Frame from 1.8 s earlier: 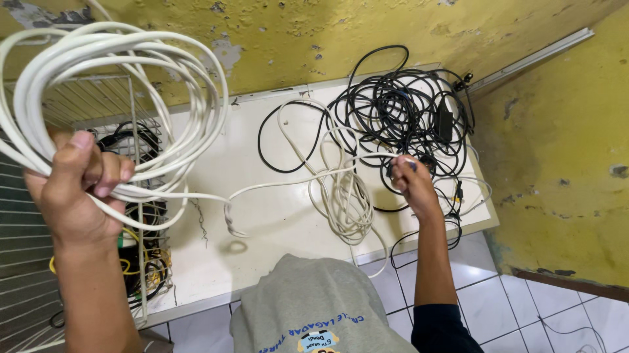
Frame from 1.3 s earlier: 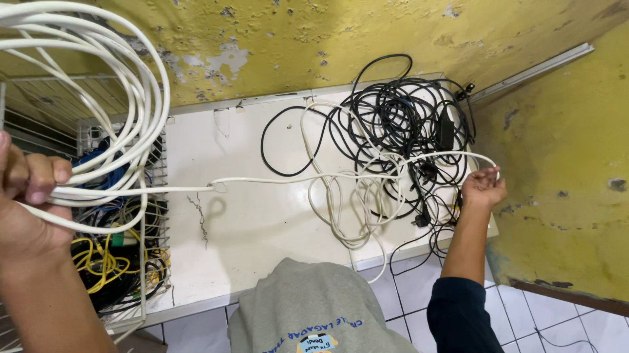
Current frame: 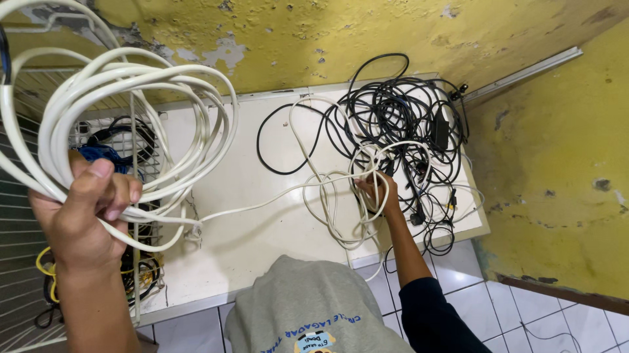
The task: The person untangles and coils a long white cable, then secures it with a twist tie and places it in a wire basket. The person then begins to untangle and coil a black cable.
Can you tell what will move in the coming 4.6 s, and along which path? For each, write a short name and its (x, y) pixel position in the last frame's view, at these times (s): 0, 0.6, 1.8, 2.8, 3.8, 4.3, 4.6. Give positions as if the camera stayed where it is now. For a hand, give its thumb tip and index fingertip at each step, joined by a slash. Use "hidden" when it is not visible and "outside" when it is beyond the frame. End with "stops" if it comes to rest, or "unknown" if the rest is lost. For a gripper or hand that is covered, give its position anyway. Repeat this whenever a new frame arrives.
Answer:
long white cable: (133, 142) (142, 141) (119, 140) (165, 144) (162, 116) (114, 101) (205, 124)
left hand: (101, 172)/(87, 201) (115, 162)/(103, 198) (91, 171)/(79, 205) (123, 168)/(140, 172) (69, 102)/(108, 155) outside/(13, 166) (122, 102)/(146, 148)
right hand: (358, 183)/(367, 184) (386, 186)/(384, 182) (581, 156)/(578, 148) (439, 151)/(446, 145) (377, 162)/(370, 162) (424, 180)/(422, 185) (344, 186)/(343, 170)

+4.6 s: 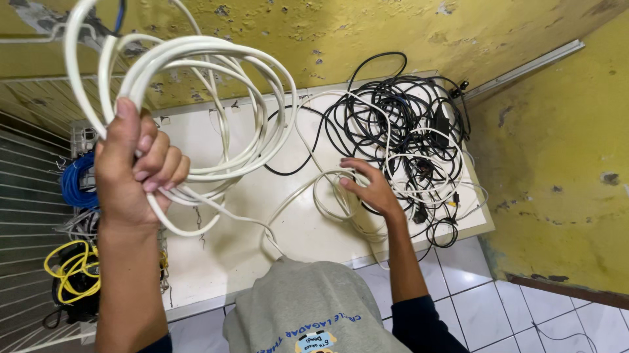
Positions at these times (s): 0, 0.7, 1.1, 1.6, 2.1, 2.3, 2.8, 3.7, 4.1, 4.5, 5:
long white cable: (197, 123) (202, 125) (162, 122) (268, 165) (270, 145) (266, 139) (289, 177) (280, 151) (224, 126) (213, 125) (259, 155)
left hand: (113, 103)/(139, 148) (121, 107)/(143, 146) (94, 113)/(121, 157) (255, 154)/(246, 182) (281, 162)/(278, 164) (274, 154)/(274, 163) (275, 197)/(269, 202) (241, 132)/(245, 153) (166, 102)/(180, 126) (157, 108)/(169, 135) (264, 151)/(255, 169)
right hand: (341, 182)/(340, 166) (385, 206)/(359, 213) (414, 184)/(404, 175) (364, 129)/(368, 124) (276, 177)/(277, 155) (279, 172)/(295, 151) (306, 163)/(315, 127) (321, 159)/(310, 136) (350, 208)/(348, 218) (421, 178)/(419, 174) (376, 148)/(378, 140)

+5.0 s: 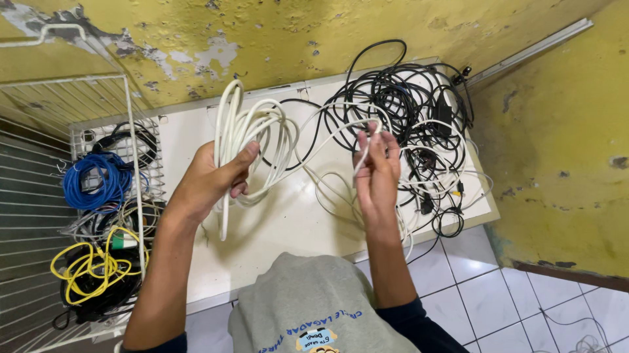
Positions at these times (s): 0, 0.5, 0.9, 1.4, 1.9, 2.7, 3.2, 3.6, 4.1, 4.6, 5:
long white cable: (255, 152) (283, 136) (284, 157) (285, 160) (294, 115) (144, 115) (166, 113) (129, 106) (119, 110) (204, 134) (260, 163)
left hand: (259, 148)/(252, 166) (288, 154)/(283, 155) (270, 169)/(263, 174) (265, 190)/(269, 179) (258, 142)/(252, 164) outside outside/(32, 167) (9, 127)/(56, 171) (74, 134)/(91, 167) (215, 148)/(207, 162) (275, 163)/(277, 164)
right hand: (375, 141)/(377, 133) (285, 187)/(279, 172) (290, 161)/(335, 119) (326, 144)/(326, 147) (331, 204)/(303, 145) (352, 176)/(354, 165) (350, 200)/(353, 188) (376, 181)/(375, 176) (456, 143)/(451, 147) (414, 156)/(404, 167) (377, 176)/(370, 187)

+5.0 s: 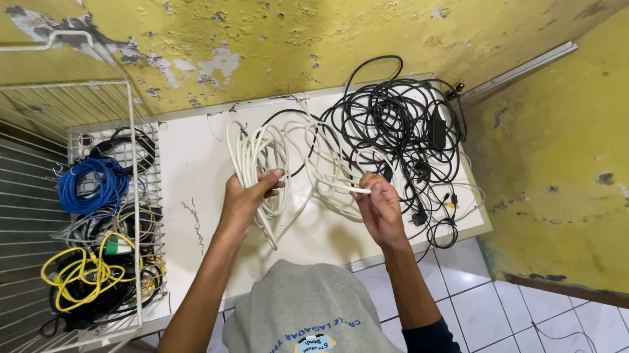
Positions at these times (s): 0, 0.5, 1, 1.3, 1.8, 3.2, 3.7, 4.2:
long white cable: (260, 172) (277, 182) (281, 171) (291, 181) (274, 175) (240, 165) (228, 175) (227, 171)
left hand: (275, 172)/(277, 173) (289, 185)/(290, 186) (299, 204)/(288, 189) (300, 213)/(287, 203) (293, 199)/(279, 194) (250, 165)/(244, 183) (235, 184)/(232, 200) (232, 191)/(230, 206)
right hand: (376, 186)/(369, 197) (321, 217)/(323, 219) (292, 171)/(305, 168) (384, 115)/(380, 119) (457, 100)/(451, 93) (598, 150)/(600, 146) (459, 159)/(461, 154) (361, 186)/(393, 174)

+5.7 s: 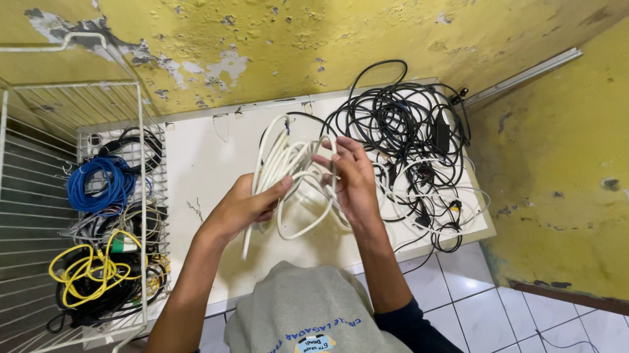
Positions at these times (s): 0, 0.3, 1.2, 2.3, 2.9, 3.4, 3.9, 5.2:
long white cable: (290, 175) (291, 170) (236, 146) (135, 115) (275, 181) (276, 161) (263, 144) (215, 157)
left hand: (286, 181)/(279, 200) (294, 171)/(300, 188) (240, 135)/(241, 154) (132, 129)/(128, 167) (253, 218)/(264, 218) (250, 190)/(259, 189) (234, 135)/(238, 155) (198, 162)/(202, 170)
right hand: (339, 156)/(340, 143) (319, 168)/(314, 158) (290, 266)/(289, 228) (383, 192)/(383, 195) (300, 187)/(296, 138) (314, 145)/(311, 145) (295, 177)/(249, 201) (378, 168)/(385, 170)

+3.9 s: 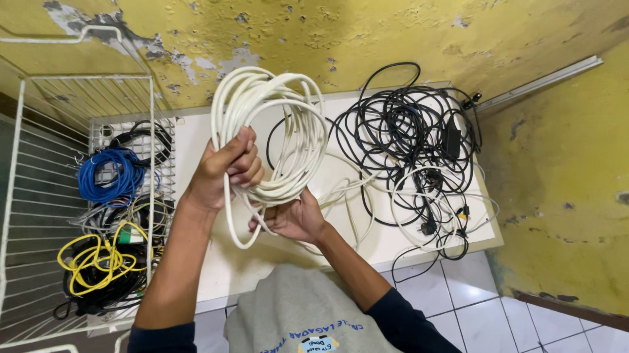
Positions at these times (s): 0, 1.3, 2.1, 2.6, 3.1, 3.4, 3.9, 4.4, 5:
long white cable: (270, 142) (222, 153) (272, 157) (247, 133) (279, 154) (202, 130) (125, 119) (179, 133) (263, 167)
left hand: (242, 132)/(245, 153) (205, 158)/(208, 166) (291, 158)/(291, 168) (265, 138)/(276, 156) (279, 157)/(277, 172) (208, 134)/(211, 145) (84, 106)/(96, 129) (138, 131)/(139, 151) (226, 174)/(227, 186)
right hand: (300, 177)/(254, 199) (385, 172)/(392, 173) (299, 191)/(300, 162) (312, 200)/(319, 186) (379, 166)/(379, 169) (475, 156)/(472, 161) (521, 206)/(505, 212) (409, 190)/(416, 189) (301, 183)/(281, 157)

